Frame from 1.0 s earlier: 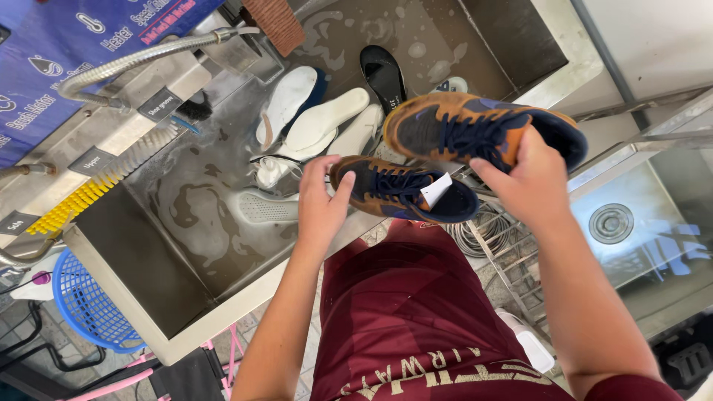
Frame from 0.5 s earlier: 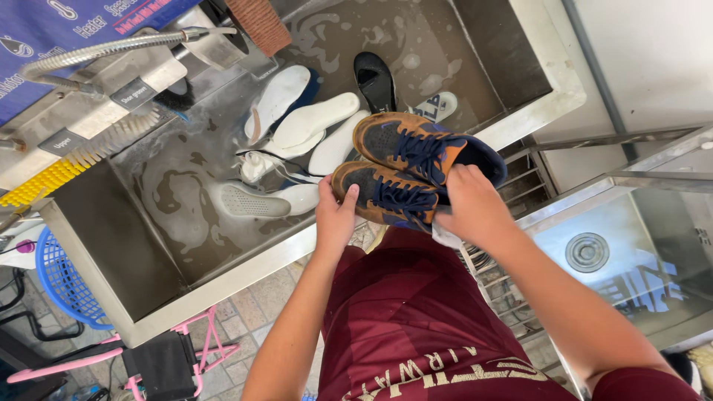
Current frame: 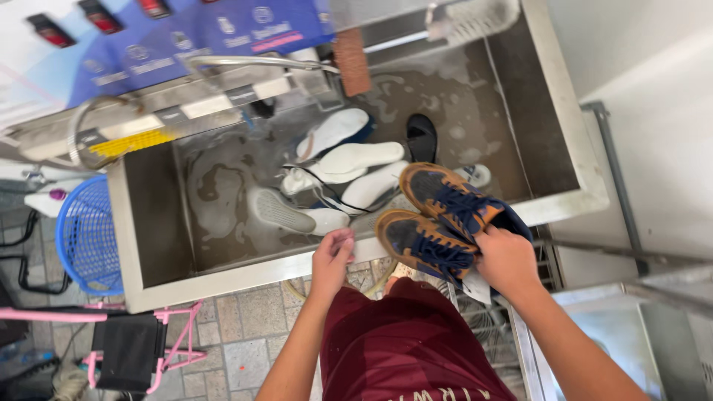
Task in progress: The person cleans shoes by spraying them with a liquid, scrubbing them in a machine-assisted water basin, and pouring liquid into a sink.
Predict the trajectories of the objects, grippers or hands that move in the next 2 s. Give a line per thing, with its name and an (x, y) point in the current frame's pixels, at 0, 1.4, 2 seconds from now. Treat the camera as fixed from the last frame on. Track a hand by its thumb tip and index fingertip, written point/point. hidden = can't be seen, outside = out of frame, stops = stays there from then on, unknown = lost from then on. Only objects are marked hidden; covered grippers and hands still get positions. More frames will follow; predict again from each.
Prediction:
grey textured insole: (282, 213) (282, 213) (303, 176)
left hand: (350, 241)/(348, 232) (238, 222)/(238, 214) (303, 173)/(295, 165)
right hand: (480, 256)/(478, 239) (302, 78)/(287, 62) (419, 354)/(430, 349)

